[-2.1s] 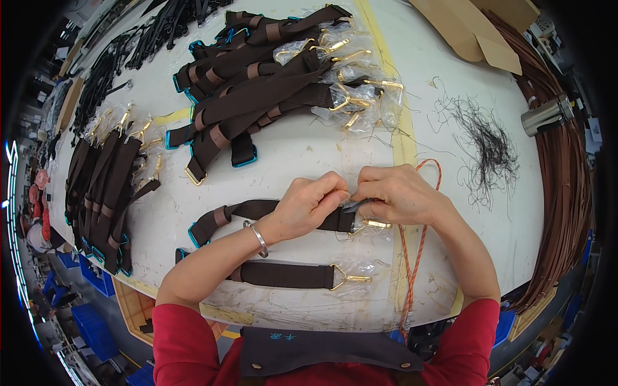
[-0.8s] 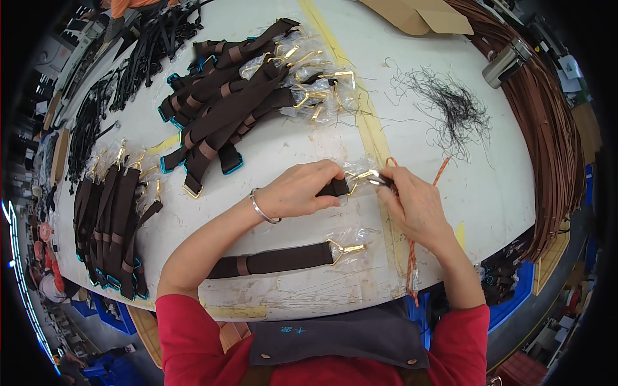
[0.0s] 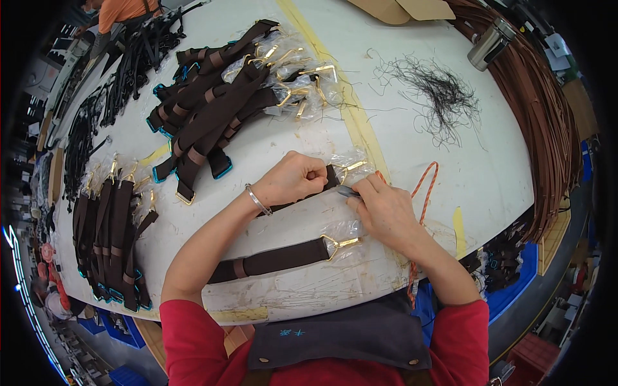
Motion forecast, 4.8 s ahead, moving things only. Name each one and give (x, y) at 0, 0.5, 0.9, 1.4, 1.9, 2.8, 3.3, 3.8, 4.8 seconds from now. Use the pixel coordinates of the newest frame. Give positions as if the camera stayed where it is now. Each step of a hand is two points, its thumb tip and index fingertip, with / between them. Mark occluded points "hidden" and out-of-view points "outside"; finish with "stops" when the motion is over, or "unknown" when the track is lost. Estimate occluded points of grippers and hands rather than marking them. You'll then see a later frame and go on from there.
thread snips on orange cord: (351, 193) (342, 194) (340, 192) (342, 192) (342, 191) (359, 154) (333, 173) (312, 241) (349, 160)
brown strap with gold clasp and blue buckle: (277, 205) (278, 205) (278, 205) (278, 205) (277, 205) (281, 174) (290, 200) (308, 224) (259, 209)
left hand: (322, 180)/(320, 184) (326, 180)/(320, 185) (328, 177)/(322, 182) (329, 175)/(322, 176) (328, 182)/(322, 179) (246, 193)/(254, 176) (255, 217)/(269, 198) (344, 237)/(357, 237) (314, 189)/(308, 170)
right hand: (352, 203)/(361, 194) (342, 202)/(354, 197) (343, 203)/(353, 198) (345, 202)/(356, 196) (344, 201)/(355, 196) (356, 169)/(356, 151) (339, 179)/(344, 167) (295, 266)/(281, 289) (353, 169)/(358, 164)

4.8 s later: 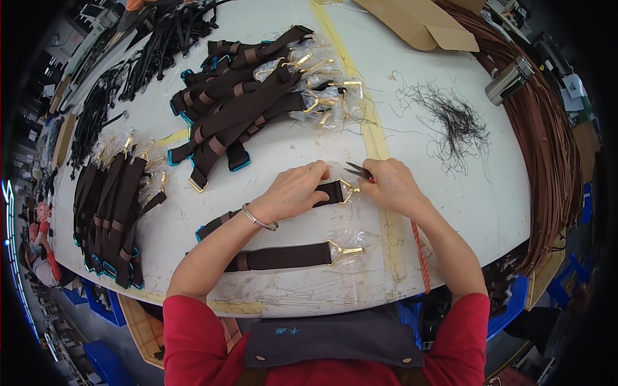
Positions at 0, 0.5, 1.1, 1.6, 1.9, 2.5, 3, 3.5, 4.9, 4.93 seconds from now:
thread snips on orange cord: (363, 173) (363, 168) (354, 209) (350, 205) (349, 203) (346, 204) (355, 193) (365, 191) (348, 187) (348, 187)
brown strap with gold clasp and blue buckle: (274, 206) (280, 209) (284, 210) (284, 209) (286, 210) (286, 210) (286, 209) (281, 212) (287, 214) (287, 214)
left hand: (325, 195)/(323, 176) (330, 209)/(339, 187) (334, 197)/(332, 193) (337, 194)/(334, 191) (338, 194)/(335, 191) (337, 192)/(334, 190) (334, 180)/(331, 179) (328, 173)/(327, 174) (337, 166)/(338, 160) (338, 166)/(339, 160)
right hand: (365, 182)/(370, 178) (365, 176)/(366, 165) (352, 218)/(365, 212) (357, 215)/(363, 212) (360, 217)/(361, 212) (348, 214)/(359, 211) (358, 200)/(370, 196) (370, 199)/(372, 189) (354, 193)/(351, 186) (354, 193)/(351, 186)

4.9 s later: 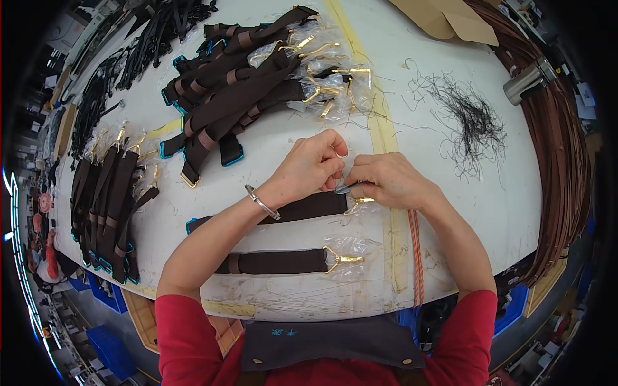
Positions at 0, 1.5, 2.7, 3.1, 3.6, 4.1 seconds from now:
thread snips on orange cord: (351, 187) (361, 186) (350, 190) (350, 190) (350, 190) (385, 198)
left hand: (340, 163)/(342, 157) (342, 184)/(342, 167) (325, 198)/(323, 194) (327, 196)/(324, 192) (325, 194)/(326, 192) (305, 215)/(305, 182)
right hand: (356, 194)/(353, 186) (359, 199)/(358, 187) (353, 198)/(353, 189) (354, 198)/(353, 188) (354, 197)/(353, 189) (374, 205)/(379, 192)

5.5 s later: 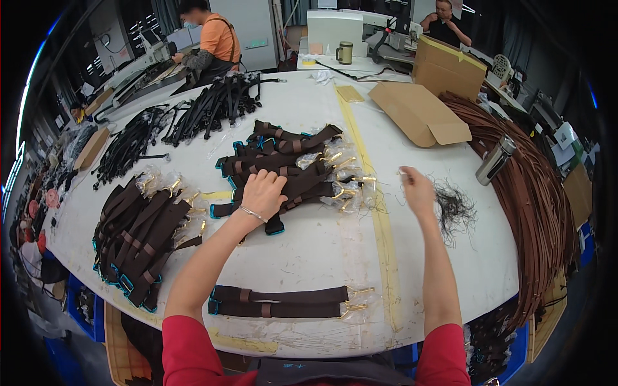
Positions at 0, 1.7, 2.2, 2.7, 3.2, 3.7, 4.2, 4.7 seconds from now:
thread snips on orange cord: (405, 175) (377, 250) (362, 251) (369, 245) (358, 255) (356, 256) (355, 256) (377, 253)
brown strap with gold clasp and blue buckle: (281, 185) (297, 264) stops
left hand: (282, 199)/(283, 182) (351, 259)/(350, 254) (343, 255)/(342, 255) (341, 255)/(341, 254) (342, 255)/(341, 254) (342, 253)/(341, 252) (342, 252)/(341, 252) (341, 244)/(340, 248)
right hand: (403, 176)/(402, 166) (369, 253)/(376, 251) (366, 257)/(364, 250) (374, 250)/(374, 243) (365, 258)/(365, 254) (363, 259)/(364, 254) (361, 261)/(362, 255) (379, 261)/(381, 252)

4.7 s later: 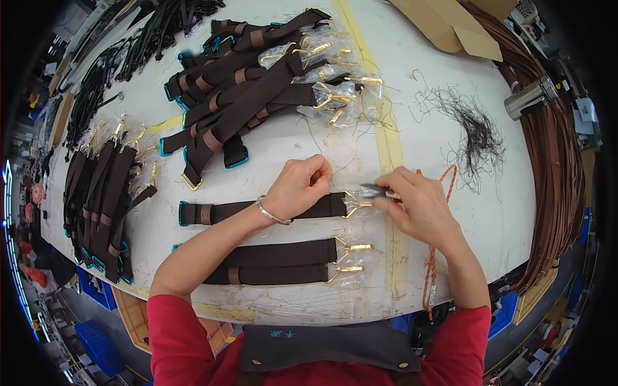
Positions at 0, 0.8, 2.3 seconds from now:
thread snips on orange cord: (378, 191) (367, 213) (358, 208)
brown strap with gold clasp and blue buckle: (265, 209) (279, 202) (280, 206)
left hand: (327, 175)/(326, 180) (341, 197)/(341, 194) (348, 198)/(345, 195)
right hand: (381, 202)/(384, 190) (370, 224)/(376, 206) (360, 218)/(372, 210)

